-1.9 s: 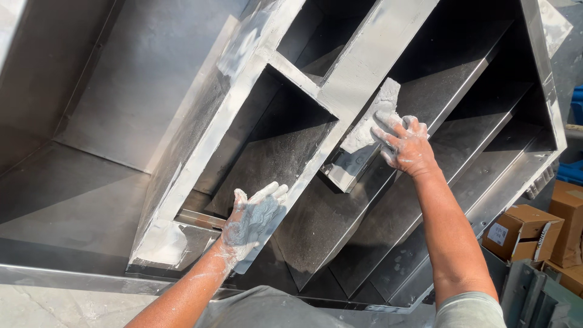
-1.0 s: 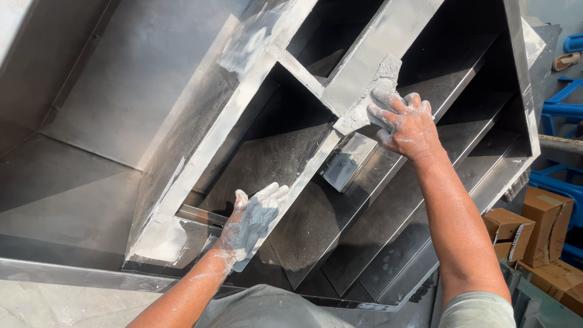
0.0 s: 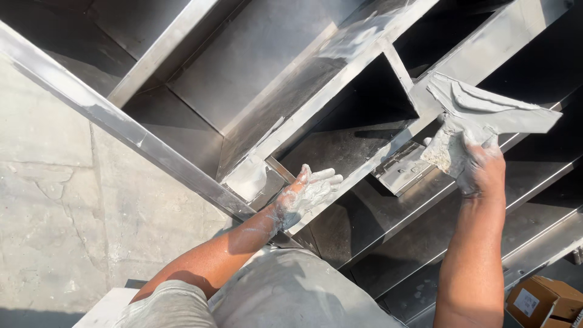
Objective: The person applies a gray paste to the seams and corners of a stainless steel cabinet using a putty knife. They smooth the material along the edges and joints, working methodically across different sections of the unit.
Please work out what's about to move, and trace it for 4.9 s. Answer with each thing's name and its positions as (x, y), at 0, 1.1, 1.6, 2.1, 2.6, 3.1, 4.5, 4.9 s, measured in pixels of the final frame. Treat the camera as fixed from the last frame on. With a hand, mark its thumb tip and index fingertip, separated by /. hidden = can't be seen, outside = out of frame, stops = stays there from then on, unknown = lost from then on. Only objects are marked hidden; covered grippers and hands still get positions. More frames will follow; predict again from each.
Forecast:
wide putty knife: (474, 123) (392, 90) (388, 101) (408, 58) (433, 66) (417, 76) (442, 33) (491, 17)
lump of gray putty: (308, 195) (197, 149) (261, 154) (266, 154) (278, 148) (272, 150) (280, 159) (274, 154)
left hand: (305, 164)/(337, 171) (168, 131)/(242, 136) (246, 132)/(301, 139) (253, 127)/(298, 141) (260, 130)/(308, 137) (262, 121)/(306, 139) (272, 132)/(308, 145) (265, 120)/(311, 135)
right hand: (466, 133)/(467, 114) (389, 127)/(388, 93) (385, 134)/(380, 101) (409, 103)/(406, 71) (427, 97)/(423, 64) (419, 118)/(413, 85) (446, 76)/(440, 42) (490, 51)/outside

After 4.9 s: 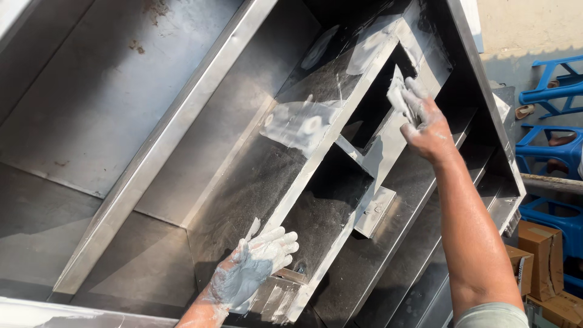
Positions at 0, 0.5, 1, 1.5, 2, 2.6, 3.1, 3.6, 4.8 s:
wide putty knife: (401, 98) (320, 181) (373, 214) (376, 84) (400, 69) (388, 79) (419, 55) (431, 82) (420, 40)
lump of gray putty: (253, 269) (217, 234) (244, 189) (223, 200) (246, 184) (290, 124) (302, 104) (284, 113) (276, 136)
left hand: (236, 241)/(282, 229) (177, 211)/(217, 191) (219, 161)/(244, 148) (192, 173)/(222, 165) (222, 163)/(247, 159) (265, 91)/(297, 97) (277, 66)/(311, 72) (263, 77)/(296, 83) (255, 104)/(284, 107)
right hand: (408, 122)/(401, 85) (322, 201)/(329, 176) (370, 238)/(355, 213) (384, 118)/(372, 90) (401, 106)/(391, 77) (398, 112)/(384, 85) (421, 89)/(410, 60) (435, 110)/(433, 76) (408, 54)/(425, 48)

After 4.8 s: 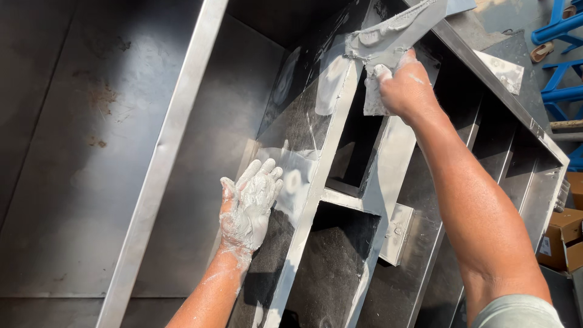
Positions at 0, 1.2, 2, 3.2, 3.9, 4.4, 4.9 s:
wide putty knife: (387, 47) outside outside hidden outside outside outside
lump of gray putty: (256, 200) hidden outside hidden outside outside outside
left hand: (220, 180)/(258, 162) outside outside unknown
right hand: (378, 68)/(396, 52) outside outside unknown

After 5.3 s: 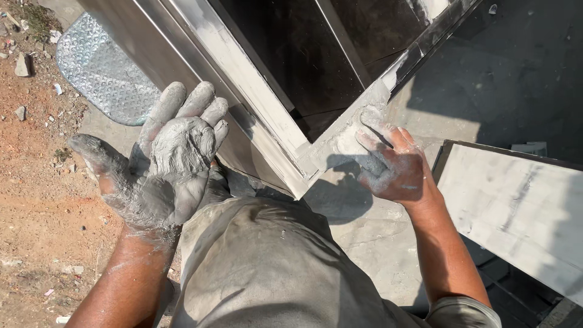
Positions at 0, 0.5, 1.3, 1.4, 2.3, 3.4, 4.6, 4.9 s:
wide putty knife: (353, 135) (376, 134) (364, 202) (367, 181) (390, 151) (404, 98) (445, 171) (207, 177)
lump of gray putty: (183, 148) (248, 138) (196, 114) (204, 115) (259, 104) (251, 118) (113, 102) outside
left hand: (84, 143)/(187, 85) (158, 130)/(253, 78) (92, 79)/(224, 51) (98, 84)/(234, 56) (172, 59)/(296, 53) (165, 90)/(272, 75) outside/(134, 37) outside
right hand: (363, 182)/(368, 140) (385, 169)/(387, 130) (379, 249)/(370, 204) (383, 233)/(373, 189) (407, 200)/(406, 160) (420, 140)/(403, 99) (414, 214)/(432, 193) (252, 238)/(277, 209)

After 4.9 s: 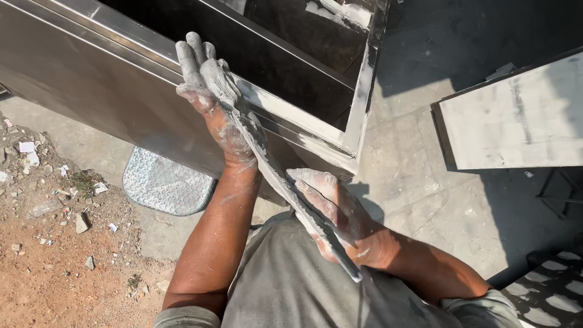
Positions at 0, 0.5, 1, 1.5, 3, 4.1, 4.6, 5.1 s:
wide putty knife: (282, 182) (409, 56) (314, 119) (308, 108) (279, 96) (251, 48) (128, 19) (380, 105)
lump of gray putty: (219, 82) (213, 141) (293, 259) (322, 233) (317, 231) (306, 212) (291, 224) (287, 244)
left hand: (181, 100)/(182, 46) (206, 189)/(189, 129) (291, 308)/(253, 259) (326, 277)/(286, 239) (320, 277)/(279, 238) (307, 262)/(262, 215) (272, 268)/(253, 212) (254, 268)/(260, 224)
right hand: (331, 208)/(337, 177) (432, 84)/(395, 64) (356, 103)/(329, 121) (337, 89)/(315, 113) (322, 69)/(297, 97) (272, 24)/(237, 42) (154, 30)/outside (394, 131)/(391, 110)

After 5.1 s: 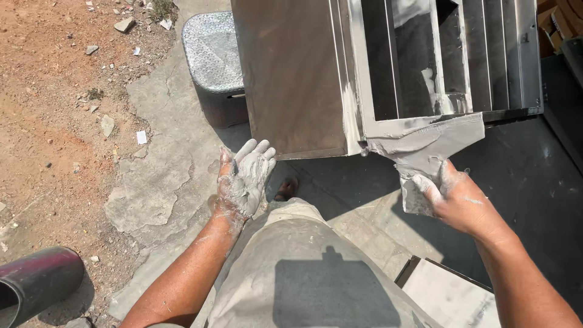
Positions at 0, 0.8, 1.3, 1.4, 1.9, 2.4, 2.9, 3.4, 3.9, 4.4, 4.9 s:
wide putty knife: (424, 153) (364, 176) (336, 221) (356, 227) (327, 154) (339, 145) (256, 131) (301, 130) (273, 114) (274, 106) (273, 106)
lump of gray putty: (252, 171) (241, 154) (262, 129) (280, 122) (267, 81) (232, 66) (267, 103) (305, 106) (276, 98) (277, 85) (288, 95)
left hand: (218, 150)/(253, 141) (213, 129)/(241, 126) (246, 90)/(281, 109) (267, 79)/(300, 104) (266, 25)/(294, 75) (235, 7)/(264, 68) (292, 52)/(312, 115) (265, 150)/(270, 144) (244, 141)/(244, 138) (245, 131)/(248, 128) (237, 100)/(246, 103)
right hand: (414, 177)/(425, 168) (359, 206)/(369, 180) (327, 248)/(336, 228) (336, 251)/(341, 233) (288, 159)/(331, 161) (299, 140)/(329, 159) (246, 156)/(240, 134) (287, 169)/(298, 133) (346, 163)/(389, 153) (376, 158)/(418, 149) (311, 182)/(364, 179)

